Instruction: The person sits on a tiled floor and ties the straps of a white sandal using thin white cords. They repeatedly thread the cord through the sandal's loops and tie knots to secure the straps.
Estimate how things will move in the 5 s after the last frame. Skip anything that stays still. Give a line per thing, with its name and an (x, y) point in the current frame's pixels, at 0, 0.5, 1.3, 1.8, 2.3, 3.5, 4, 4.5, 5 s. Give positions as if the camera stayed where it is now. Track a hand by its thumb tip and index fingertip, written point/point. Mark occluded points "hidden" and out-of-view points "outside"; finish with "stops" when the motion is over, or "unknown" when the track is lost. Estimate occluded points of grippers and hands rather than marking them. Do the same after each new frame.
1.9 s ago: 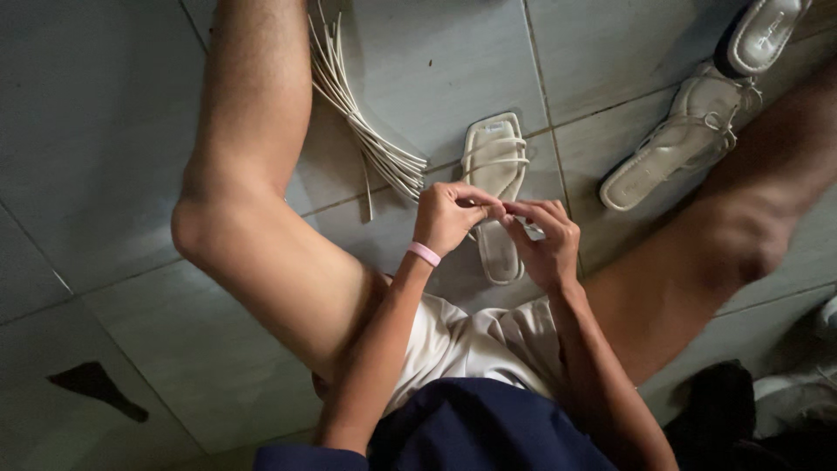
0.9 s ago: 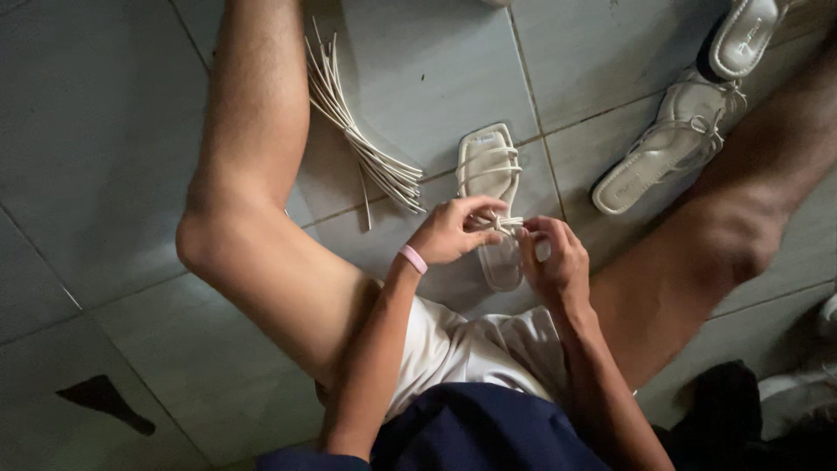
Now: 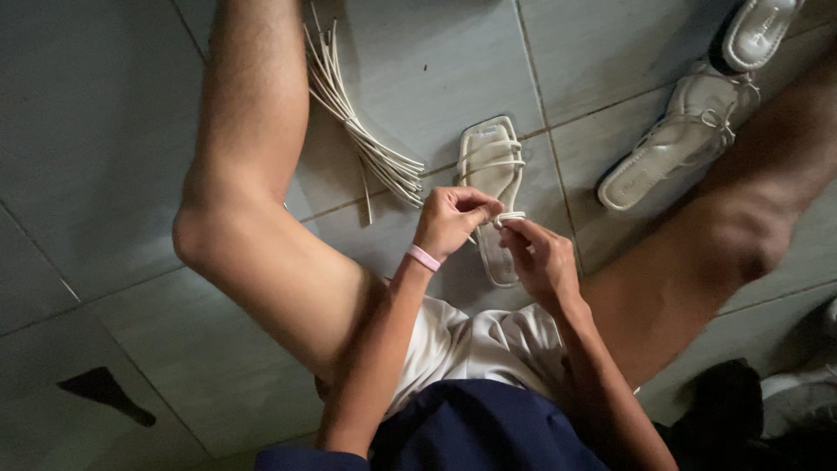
thin white cord: (501, 220) (505, 222) (517, 227) stops
left hand: (498, 207)/(499, 205) (491, 203)/(495, 202) (509, 223)/(514, 214) (508, 222)/(510, 206) (503, 209)/(506, 207) (504, 210)/(502, 199) (499, 211)/(502, 195) (497, 216)/(509, 202) (505, 221)/(504, 189)
right hand: (506, 231)/(504, 222) (516, 240)/(515, 233) (527, 240)/(523, 230) (527, 244)/(521, 232) (517, 222)/(525, 210) (580, 215)/(588, 195) (540, 228)/(532, 215) (532, 218)/(530, 226) (528, 222)/(534, 217)

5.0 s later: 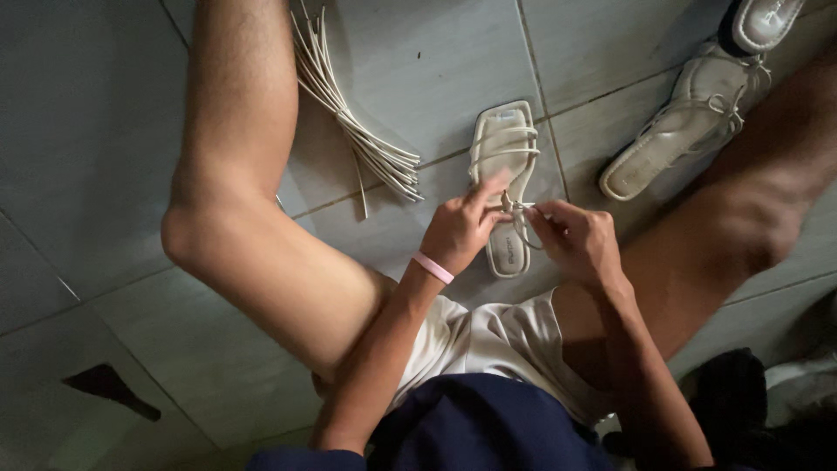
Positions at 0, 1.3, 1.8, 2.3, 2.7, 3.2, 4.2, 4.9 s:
left hand: (507, 215)/(506, 182) (500, 216)/(499, 187) (509, 208)/(515, 194) (509, 212)/(520, 194) (511, 212)/(519, 194) (510, 207)/(518, 197) (517, 215)/(522, 203) (511, 207)/(515, 194)

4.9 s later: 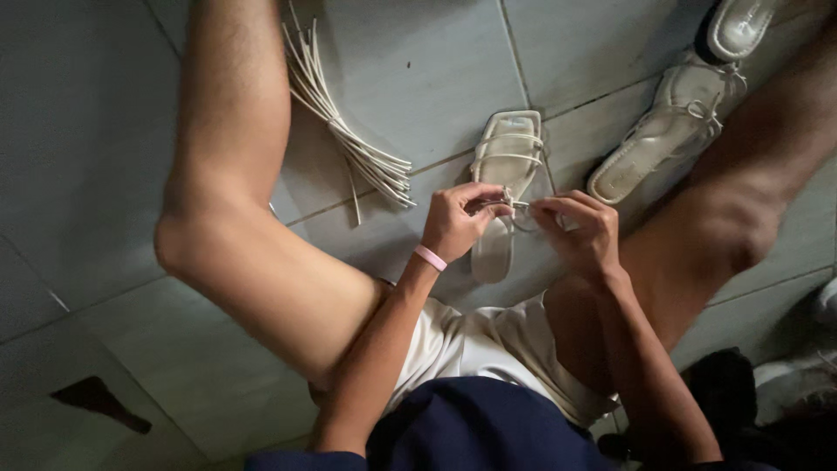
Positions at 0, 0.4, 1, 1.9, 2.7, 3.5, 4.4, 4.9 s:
white strappy sandal: (502, 194) (506, 192) (507, 192) (498, 194) (502, 168) (485, 182) stops
thin white cord: (515, 208) (518, 203) (500, 205) (501, 206) (521, 195) (506, 202) (499, 204) (497, 215)
left hand: (503, 206)/(506, 193) (507, 207)/(505, 195) (484, 202)/(484, 198) (458, 233)/(489, 210) (498, 197)/(531, 162) (502, 214)/(476, 182) (497, 216)/(476, 182) (489, 220)/(479, 202)
right hand: (537, 211)/(537, 200) (536, 201)/(534, 187) (506, 214)/(502, 188) (521, 217)/(518, 193) (497, 237)/(511, 210) (535, 208)/(539, 187) (539, 215)/(554, 199) (521, 226)/(515, 218)

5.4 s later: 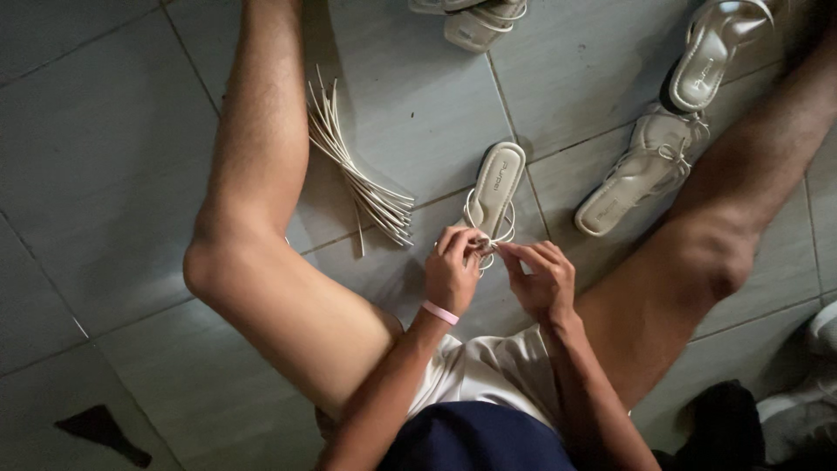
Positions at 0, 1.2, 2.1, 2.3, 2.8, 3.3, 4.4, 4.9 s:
white strappy sandal: (481, 218) (483, 239) (483, 231) (482, 232) (483, 229) (493, 230) (486, 238) (489, 237)
left hand: (480, 249)/(480, 234) (486, 255)/(493, 242) (484, 252)/(490, 238) (479, 251)/(493, 240) (483, 245)/(489, 235) (485, 249)/(498, 241) (476, 226)/(481, 222) (480, 245)/(484, 235)
right hand: (504, 251)/(503, 243) (511, 260)/(510, 251) (516, 246)/(519, 237) (518, 246)/(512, 239) (506, 246)/(505, 236) (524, 226)/(503, 202) (512, 245)/(520, 241) (507, 250)/(503, 232)

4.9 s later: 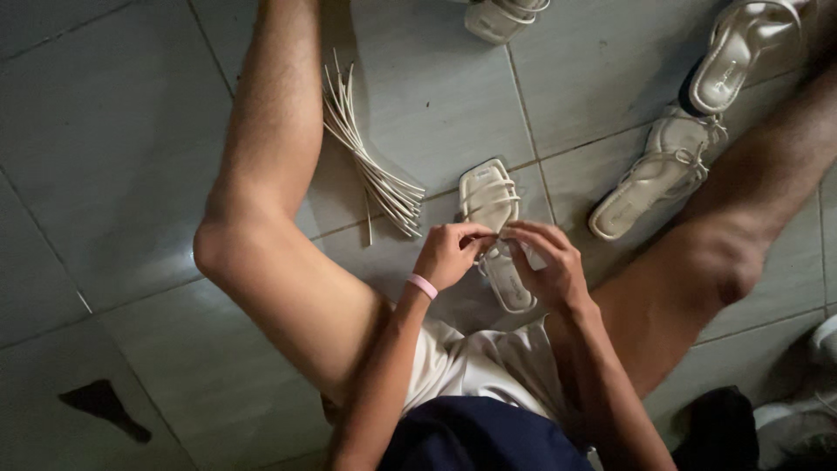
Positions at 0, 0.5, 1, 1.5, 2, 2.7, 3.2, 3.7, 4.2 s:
left hand: (487, 240)/(492, 230) (486, 236)/(489, 230) (479, 233)/(481, 232) (498, 247)/(499, 221) (503, 248)/(501, 230) (479, 237)/(481, 225) (490, 244)/(493, 235) (500, 256)/(496, 232) (485, 244)/(486, 234)
right hand: (515, 246)/(512, 228) (508, 249)/(508, 231) (493, 242)/(492, 231) (512, 249)/(523, 235) (512, 245)/(509, 244) (532, 250)/(530, 234) (517, 241)/(521, 224) (525, 235)/(515, 220) (497, 251)/(497, 236)

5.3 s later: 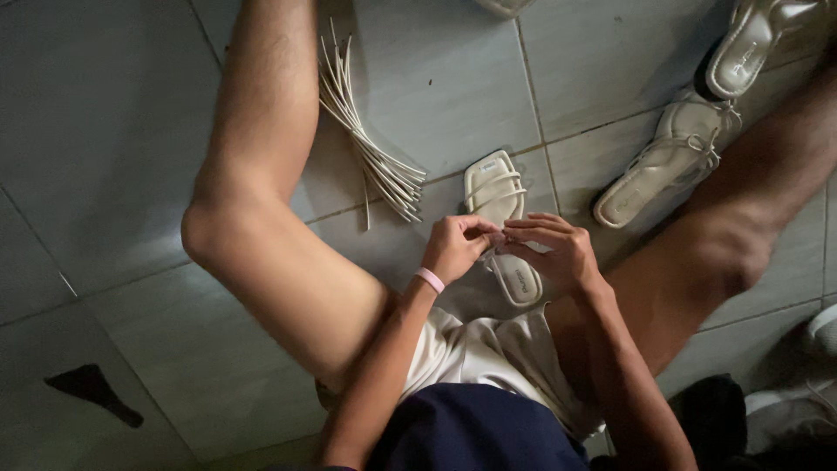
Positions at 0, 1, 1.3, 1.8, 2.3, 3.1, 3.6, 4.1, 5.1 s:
left hand: (495, 236)/(498, 232) (490, 230)/(493, 225) (493, 238)/(495, 229) (484, 232)/(486, 231) (501, 246)/(499, 224) (507, 242)/(508, 228) (512, 240)/(508, 222) (506, 240)/(506, 228) (491, 231)/(494, 218)
right hand: (505, 245)/(506, 228) (515, 250)/(513, 228) (525, 244)/(527, 228) (503, 241)/(503, 233) (520, 251)/(531, 225) (529, 239)/(516, 235) (522, 236)/(518, 233) (527, 234)/(518, 234) (518, 240)/(517, 236)

